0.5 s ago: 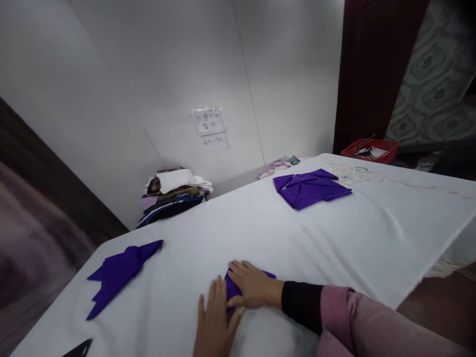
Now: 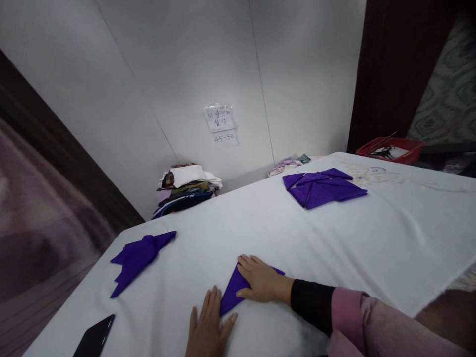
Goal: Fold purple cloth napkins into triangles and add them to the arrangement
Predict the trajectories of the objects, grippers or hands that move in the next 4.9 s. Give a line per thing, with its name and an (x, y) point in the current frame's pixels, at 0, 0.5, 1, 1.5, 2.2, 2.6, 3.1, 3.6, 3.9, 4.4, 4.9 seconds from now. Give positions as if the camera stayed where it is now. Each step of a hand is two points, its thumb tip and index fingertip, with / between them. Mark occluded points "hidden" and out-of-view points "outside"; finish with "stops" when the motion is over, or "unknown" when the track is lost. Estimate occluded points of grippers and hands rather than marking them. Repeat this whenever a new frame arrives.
left hand: (226, 317)/(224, 295) (256, 290)/(241, 267) (252, 289)/(241, 269) (255, 289)/(242, 270) (245, 299)/(243, 272) (255, 292)/(242, 271) (253, 293)/(241, 271) (256, 295)/(243, 271) (256, 294)/(243, 271) (260, 298)/(246, 270) (237, 330)/(221, 301)
right hand: (237, 299)/(236, 265) (244, 294)/(236, 267) (243, 290)/(237, 265) (260, 295)/(255, 261) (239, 313)/(234, 270) (265, 306)/(255, 269) (254, 300)/(247, 261) (260, 306)/(250, 270) (276, 303)/(264, 269) (244, 304)/(241, 268) (250, 300)/(242, 268)

